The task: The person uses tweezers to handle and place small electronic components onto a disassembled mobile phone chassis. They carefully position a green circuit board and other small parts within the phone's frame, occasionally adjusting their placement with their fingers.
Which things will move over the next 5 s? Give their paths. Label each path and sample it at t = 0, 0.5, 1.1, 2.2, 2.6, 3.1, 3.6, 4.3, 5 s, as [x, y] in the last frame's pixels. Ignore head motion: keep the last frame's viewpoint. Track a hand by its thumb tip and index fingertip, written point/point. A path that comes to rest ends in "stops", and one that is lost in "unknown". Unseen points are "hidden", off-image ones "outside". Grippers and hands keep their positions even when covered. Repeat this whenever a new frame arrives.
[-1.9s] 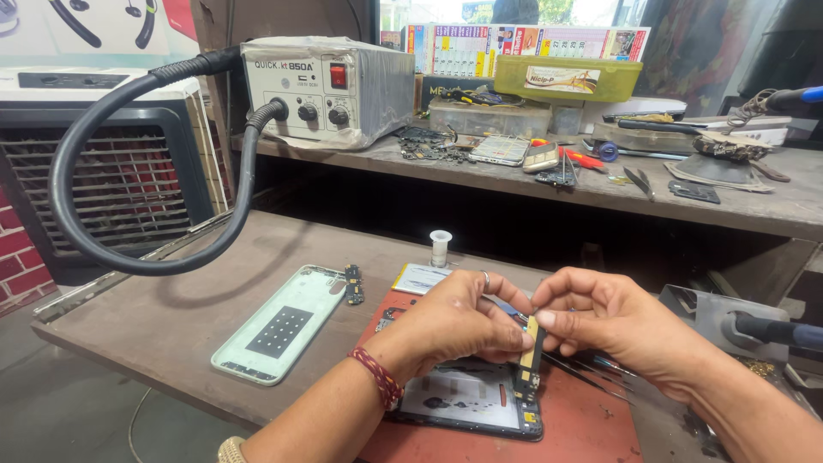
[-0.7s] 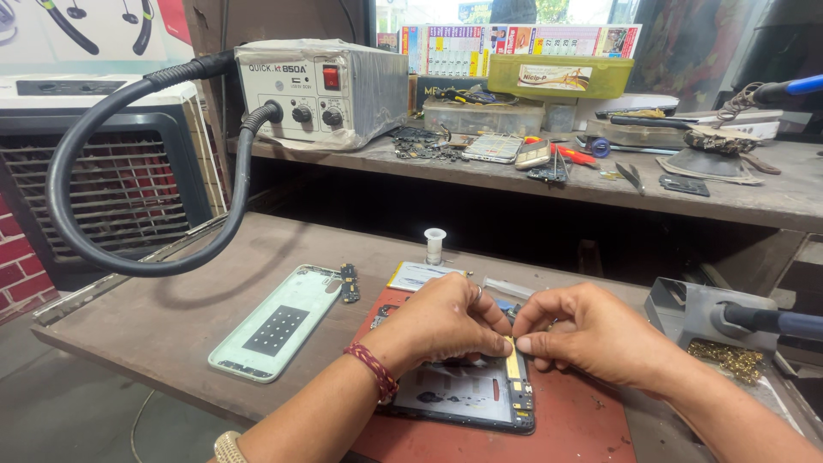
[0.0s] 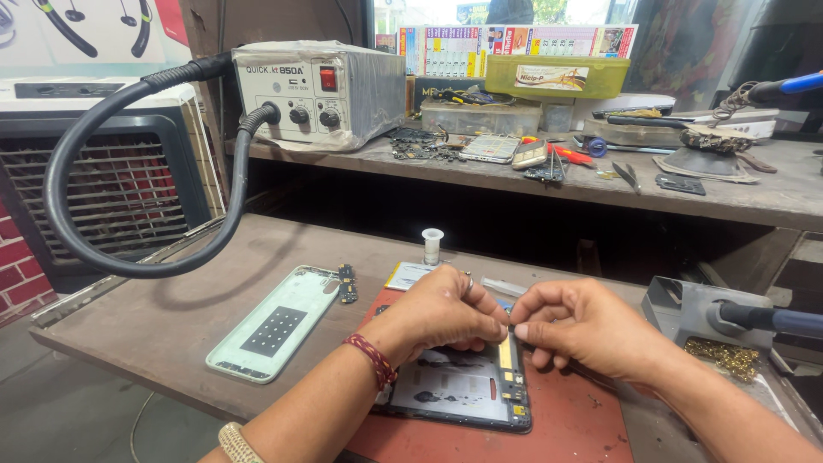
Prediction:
narrow circuit board with gold backing: [509, 360] [513, 366] [514, 373] [527, 319] [518, 318] [518, 342] [506, 330] [505, 361] [515, 386]
left hand: [502, 333]/[500, 324] [504, 342]/[503, 335] [504, 351]/[501, 341] [502, 286]/[506, 285] [494, 305]/[499, 282] [508, 352]/[514, 320] [496, 318]/[505, 284] [503, 335]/[509, 322] [505, 378]/[497, 350]
right hand: [516, 328]/[513, 328] [514, 337]/[516, 335] [515, 352]/[510, 343] [520, 310]/[507, 309] [521, 315]/[516, 311] [519, 317]/[517, 305] [531, 299]/[519, 291] [523, 327]/[520, 327] [512, 346]/[511, 350]

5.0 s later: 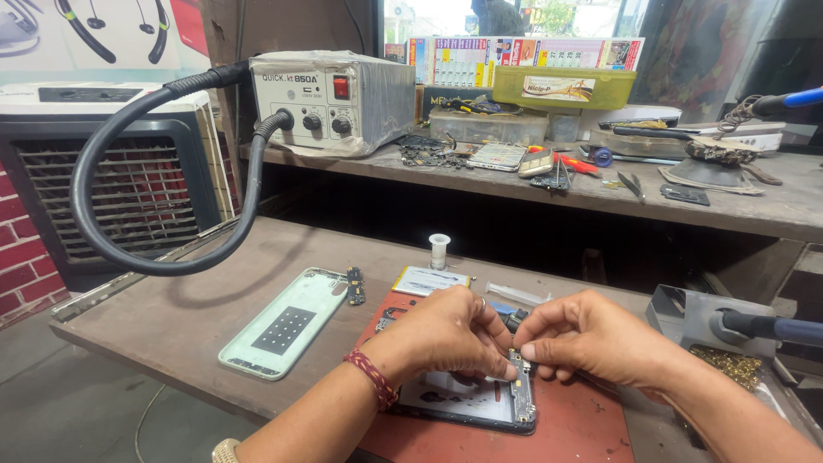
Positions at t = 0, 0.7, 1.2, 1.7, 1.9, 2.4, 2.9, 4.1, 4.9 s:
narrow circuit board with gold backing: [521, 387] [520, 390] [521, 393] [522, 394] [522, 394] [523, 395] [519, 389] [476, 293] [416, 264]
left hand: [511, 379]/[504, 352] [510, 384]/[506, 351] [509, 387]/[504, 359] [491, 366]/[494, 341] [505, 366]/[507, 348] [510, 398]/[510, 357] [506, 376]/[505, 357] [474, 299]/[474, 281] [409, 269]/[417, 259]
right hand: [519, 349]/[517, 352] [518, 356]/[520, 357] [517, 362]/[519, 359] [518, 350]/[511, 348] [521, 348]/[516, 345] [524, 339]/[519, 341] [521, 362]/[514, 342] [530, 330]/[526, 315] [535, 319]/[527, 285]

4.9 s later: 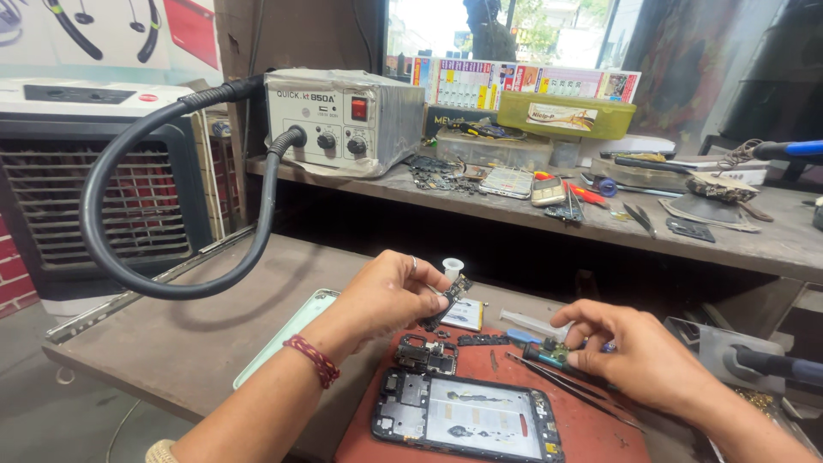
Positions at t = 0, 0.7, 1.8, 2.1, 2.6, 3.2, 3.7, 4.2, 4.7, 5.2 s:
narrow circuit board with gold backing: [449, 298] [377, 275] [349, 243] [358, 206] [430, 161] hidden hidden hidden hidden hidden
small green circuit board: [553, 354] [444, 281] [391, 289] [380, 277] stops
left hand: [442, 303]/[448, 292] [374, 272]/[388, 266] [334, 244]/[348, 233] [346, 206]/[359, 195] [384, 154]/[399, 149] [395, 155]/[404, 152] [407, 169]/[417, 161] [403, 174]/[405, 167] [384, 174]/[405, 161] [405, 162]/[426, 161]
right hand: [568, 358]/[557, 322] [448, 271]/[438, 273] [394, 274]/[386, 254] [384, 193]/[381, 190] [442, 146]/[441, 138] [435, 152]/[427, 151] [452, 171]/[440, 169] [456, 171]/[446, 167] [452, 173]/[435, 167] [453, 168]/[441, 170]

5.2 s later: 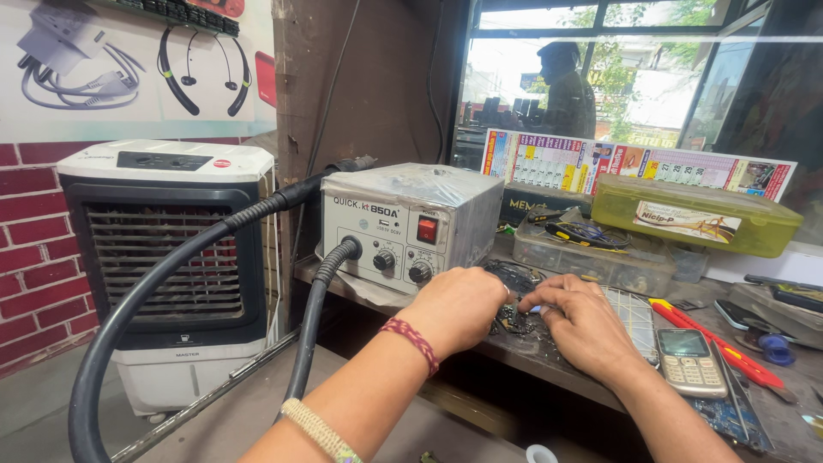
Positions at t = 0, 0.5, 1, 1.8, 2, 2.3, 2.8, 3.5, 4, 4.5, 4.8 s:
left hand: [478, 307]/[507, 303] [479, 303]/[508, 292] [489, 297]/[515, 292] [496, 296]/[518, 301] [498, 301]/[518, 306] [500, 298]/[509, 304] [495, 294]/[501, 299] [503, 273]/[501, 273] [502, 282]/[505, 281] [501, 269]/[506, 264] [506, 272]/[514, 265]
right hand: [542, 310]/[525, 308] [539, 314]/[530, 304] [537, 316]/[531, 304] [535, 320]/[531, 305] [539, 317]/[534, 301] [539, 315]/[535, 303] [538, 314]/[536, 302] [560, 303]/[539, 288] [578, 305]/[553, 286] [575, 307]/[550, 295] [575, 315]/[552, 302]

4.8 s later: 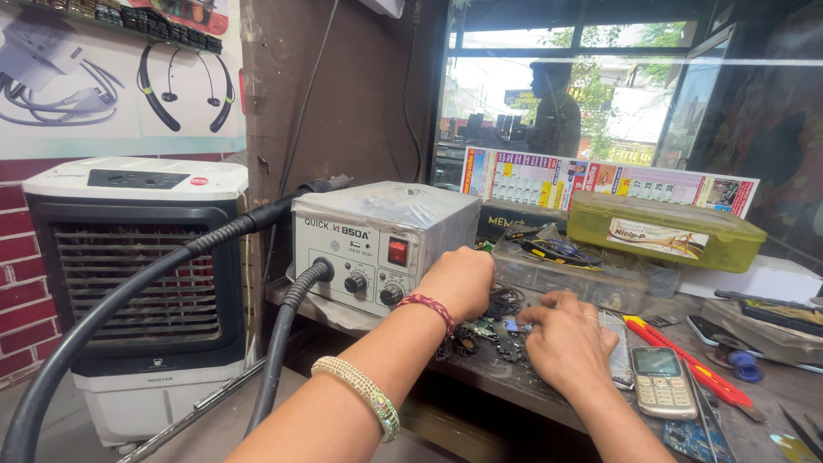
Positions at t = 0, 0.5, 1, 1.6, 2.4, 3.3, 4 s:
tiny gold flex component: hidden hidden hidden hidden hidden [519, 334] [515, 317]
left hand: [474, 293]/[483, 286] [469, 290]/[479, 286] [472, 312]/[488, 308] [486, 328]/[513, 320] [473, 336]/[504, 331] [484, 336]/[500, 321] [478, 317]/[509, 305]
right hand: [543, 335]/[522, 322] [555, 333]/[530, 311] [528, 329]/[526, 317] [542, 312]/[528, 300] [527, 346]/[530, 325] [538, 333]/[522, 303] [526, 321]/[516, 288]

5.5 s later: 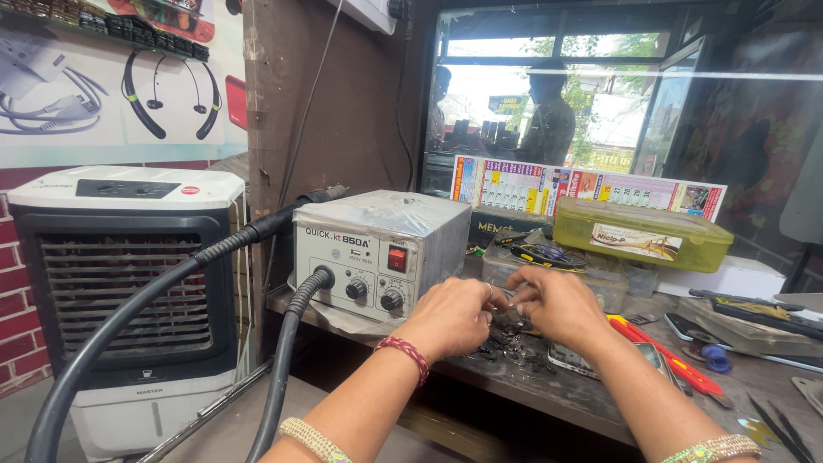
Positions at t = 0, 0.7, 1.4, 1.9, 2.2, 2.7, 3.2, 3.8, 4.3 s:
narrow black circuit board: hidden hidden hidden hidden hidden hidden hidden [505, 319] [523, 362]
left hand: [480, 315]/[502, 309] [470, 328]/[473, 321] [475, 333]/[497, 324] [476, 310]/[494, 292] [471, 314]/[498, 297] [476, 315]/[498, 291] [469, 320]/[495, 300] [494, 317]/[488, 297] [510, 350]/[510, 339]
right hand: [524, 309]/[513, 286] [527, 335]/[510, 315] [532, 332]/[526, 315] [535, 293]/[517, 275] [534, 289]/[514, 273] [521, 334]/[500, 316] [516, 321]/[502, 311] [517, 319]/[510, 305] [546, 352]/[528, 344]

